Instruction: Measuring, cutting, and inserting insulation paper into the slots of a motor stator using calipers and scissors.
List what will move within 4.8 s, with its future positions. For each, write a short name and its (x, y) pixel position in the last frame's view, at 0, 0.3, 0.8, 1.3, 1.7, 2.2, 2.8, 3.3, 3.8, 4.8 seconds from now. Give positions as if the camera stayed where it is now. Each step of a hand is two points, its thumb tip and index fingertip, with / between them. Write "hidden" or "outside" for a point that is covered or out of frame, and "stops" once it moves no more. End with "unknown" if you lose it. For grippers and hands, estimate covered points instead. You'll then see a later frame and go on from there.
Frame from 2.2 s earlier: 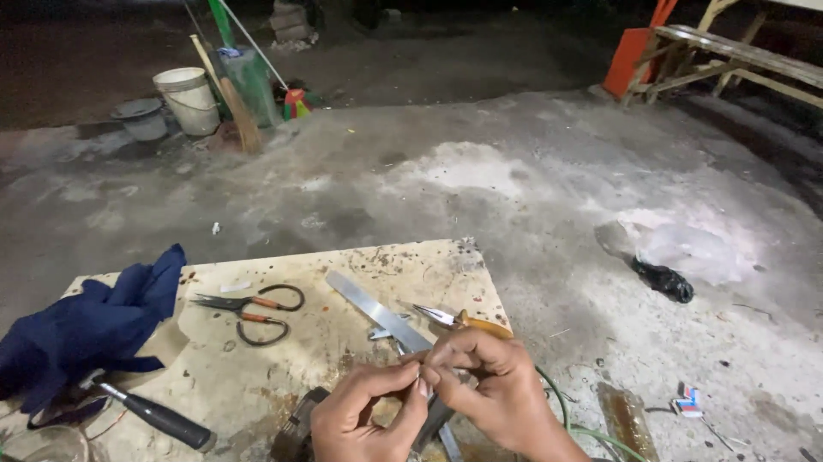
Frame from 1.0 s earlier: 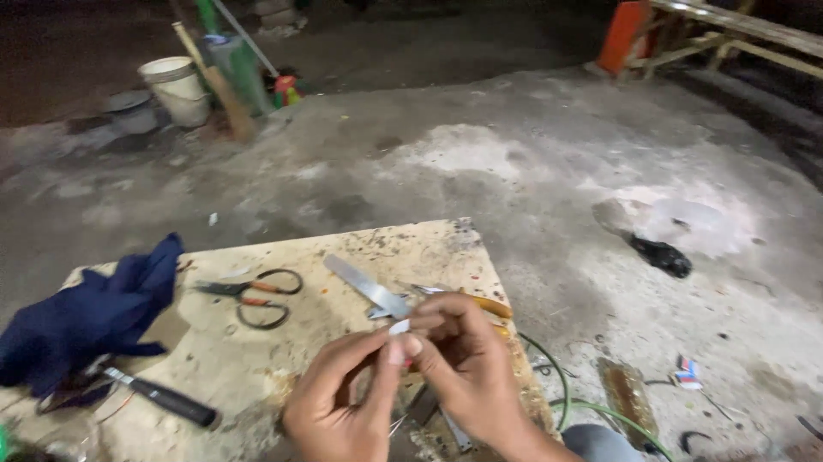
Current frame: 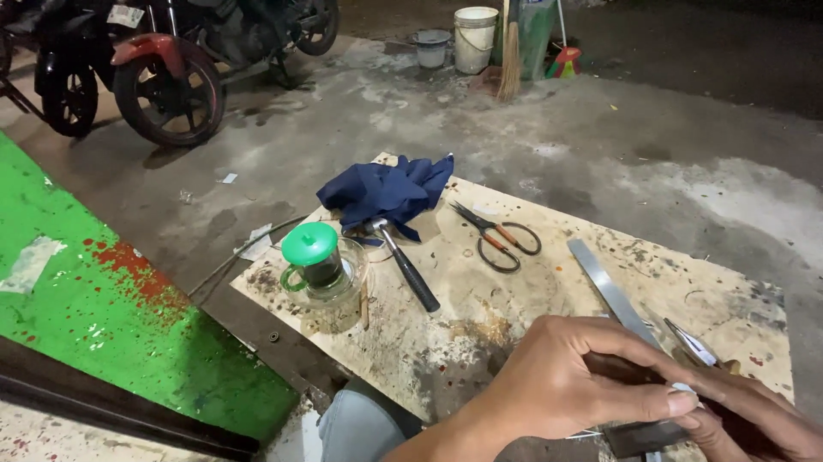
white insulation paper strip: (680, 388) (682, 382) hidden hidden hidden hidden hidden hidden hidden (666, 397)
dark slotted motor stator: (537, 350) (537, 350) (538, 343) (548, 357) (564, 352) (585, 357) (576, 355) (574, 351) (578, 359) (682, 386)
left hand: (675, 398)/(688, 373) (613, 359)/(610, 294) (563, 324)/(576, 316) (581, 342)/(585, 338) (597, 342)/(604, 345) (610, 347)/(621, 343) (609, 347)/(616, 346) (598, 335)/(606, 335) (606, 344)/(610, 346) (690, 458)/(658, 330)
right hand: (678, 409)/(669, 355) (680, 387)/(699, 361) (566, 397)/(565, 390) (566, 418)/(563, 412) (587, 407)/(582, 400) (610, 412)/(602, 428) (599, 421)/(597, 417) (590, 422)/(597, 409) (577, 428)/(612, 375) outside/(694, 391)

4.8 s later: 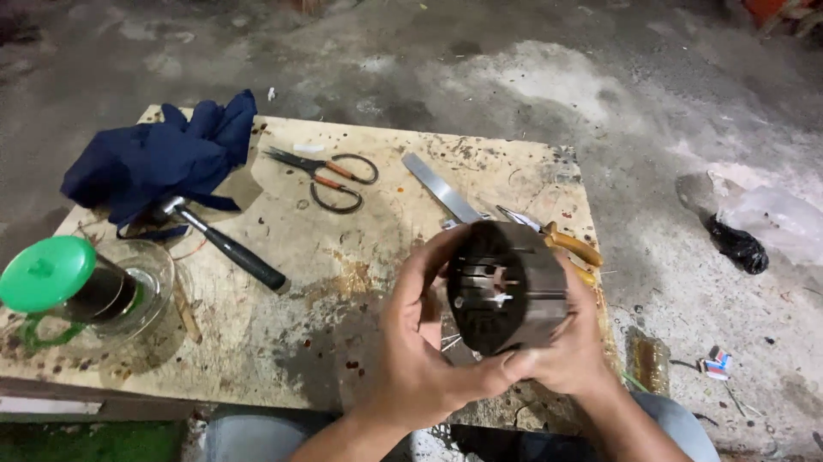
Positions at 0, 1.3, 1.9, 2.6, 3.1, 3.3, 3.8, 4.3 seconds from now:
white insulation paper strip: (499, 298) hidden (477, 320) (473, 272) (498, 293) (497, 318) (488, 312) (479, 307)
dark slotted motor stator: (505, 287) (540, 347) (518, 293) (519, 262) (532, 271) (539, 287) (537, 316) (531, 297)
left hand: (522, 363)/(476, 237) (536, 428)/(466, 361) (530, 367)/(469, 278) (480, 296)/(464, 274) (482, 319)/(448, 268) (478, 324)/(462, 266) (485, 324)/(485, 267) (447, 304)/(478, 249)
right hand: (501, 367)/(522, 275) (559, 357)/(536, 285) (541, 295)/(536, 250) (540, 284)/(572, 237) (565, 274)/(546, 244) (576, 308)/(576, 245) (552, 350)/(590, 280) (541, 322)/(585, 268)

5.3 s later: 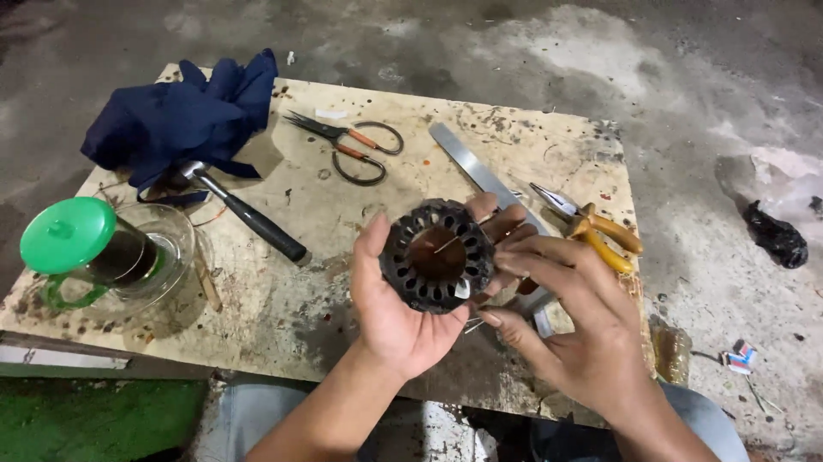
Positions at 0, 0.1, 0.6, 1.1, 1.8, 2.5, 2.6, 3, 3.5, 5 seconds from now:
white insulation paper strip: (462, 289) (458, 288) (470, 320) (468, 321) (453, 310) (412, 336) (414, 337) (410, 312) (412, 350) (408, 373)
dark slotted motor stator: (437, 255) (436, 255) (443, 275) (443, 276) (424, 264) (404, 302) (407, 304) (406, 282) (399, 320) (397, 332)
red utility knife: (533, 253) (533, 253) (533, 253) (533, 253) (533, 253) (519, 227) (554, 210) (610, 217) (565, 335) (427, 418)
steel try square: (492, 186) (492, 186) (492, 186) (492, 186) (492, 186) (506, 159) (545, 157) (535, 212) stops
left hand: (380, 216)/(491, 203) (382, 214)/(497, 204) (405, 248)/(496, 224) (406, 243)/(479, 231) (441, 295)/(466, 274) (415, 326)/(426, 273) (420, 317)/(424, 276) (404, 271)/(415, 243) (412, 395)/(422, 320) (408, 384)/(407, 370)
right hand: (483, 320)/(505, 254) (482, 319)/(504, 256) (485, 328)/(488, 290) (479, 332)/(473, 301) (536, 268)/(532, 241) (532, 245)/(522, 218) (557, 227)/(551, 214) (635, 211)/(678, 160) (560, 369)/(540, 341) (433, 457)/(442, 394)

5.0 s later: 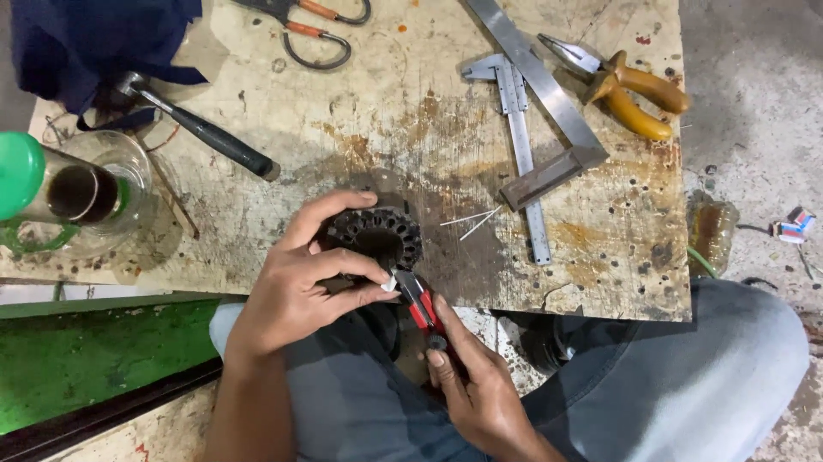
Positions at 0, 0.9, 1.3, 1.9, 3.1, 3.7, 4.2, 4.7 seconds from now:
white insulation paper strip: (388, 284) (390, 277) (390, 279) (393, 273) (409, 259) stops
red utility knife: (427, 321) (431, 322) (432, 323) (456, 334) (439, 318) stops
left hand: (390, 294)/(386, 281) (390, 285)/(387, 273) (391, 285)/(387, 274) (393, 303)/(376, 227) (423, 320)/(362, 205) stops
right hand: (435, 356)/(444, 296) (435, 357)/(440, 298) (439, 359)/(441, 299) (457, 364)/(476, 305) (454, 357)/(456, 308) stops

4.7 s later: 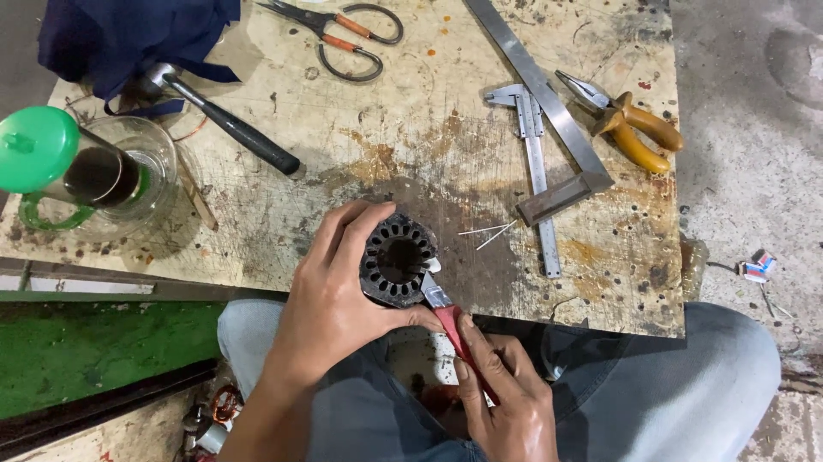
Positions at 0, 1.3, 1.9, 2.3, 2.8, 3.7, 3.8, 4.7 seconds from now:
dark slotted motor stator: (396, 259) (401, 261) (401, 260) (401, 262) (400, 261) (402, 263) (401, 264) (454, 270)
red utility knife: (455, 330) (453, 327) (452, 326) (455, 327) (455, 326) (460, 327) (460, 328) (609, 232)
left hand: (440, 322)/(393, 208) (443, 323)/(393, 212) (444, 324)/(395, 212) (445, 325)/(394, 213) (443, 323)/(391, 214) (449, 324)/(392, 217) (447, 324)/(392, 217) (451, 275)/(481, 235)
right hand: (461, 368)/(467, 321) (464, 364)/(464, 317) (462, 365)/(467, 317) (464, 365)/(468, 317) (466, 363)/(466, 316) (466, 366)/(473, 317) (467, 366)/(474, 317) (443, 312)/(483, 170)

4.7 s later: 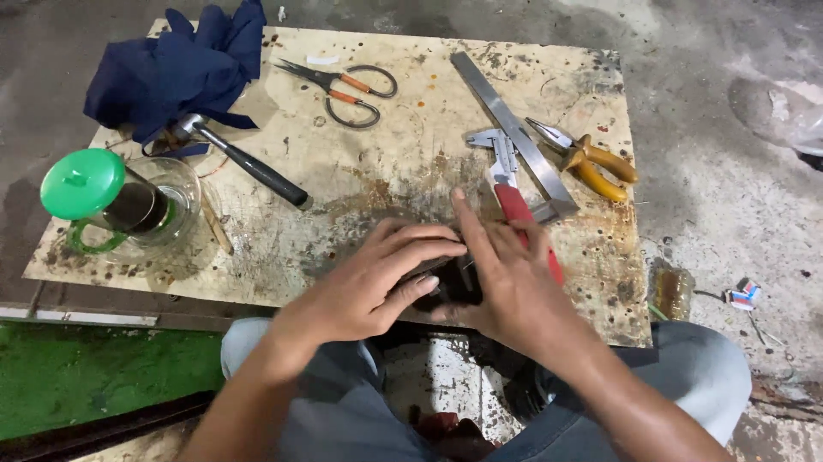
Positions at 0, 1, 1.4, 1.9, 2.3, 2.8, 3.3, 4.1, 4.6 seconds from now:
white insulation paper strip: hidden hidden hidden (441, 230) (558, 146) (548, 159) (540, 154) (528, 167) (494, 145)
dark slotted motor stator: (437, 276) (419, 242) (415, 252) (411, 254) (421, 226) (395, 217) stops
left hand: (436, 283)/(461, 249) (441, 270)/(437, 220) (413, 261)/(427, 239) (443, 280)/(427, 243) (456, 240)/(427, 196) (575, 185)/(552, 165) (560, 168)/(549, 155) (518, 192)/(524, 174) (477, 157)/(481, 140)
right hand: (432, 323)/(461, 195) (434, 279)/(438, 224) (464, 248)/(437, 242) (465, 230)/(451, 225) (579, 178)/(574, 163) (565, 201)/(562, 185) (549, 190)/(553, 181) (572, 166)/(559, 152) (603, 152)/(613, 133)

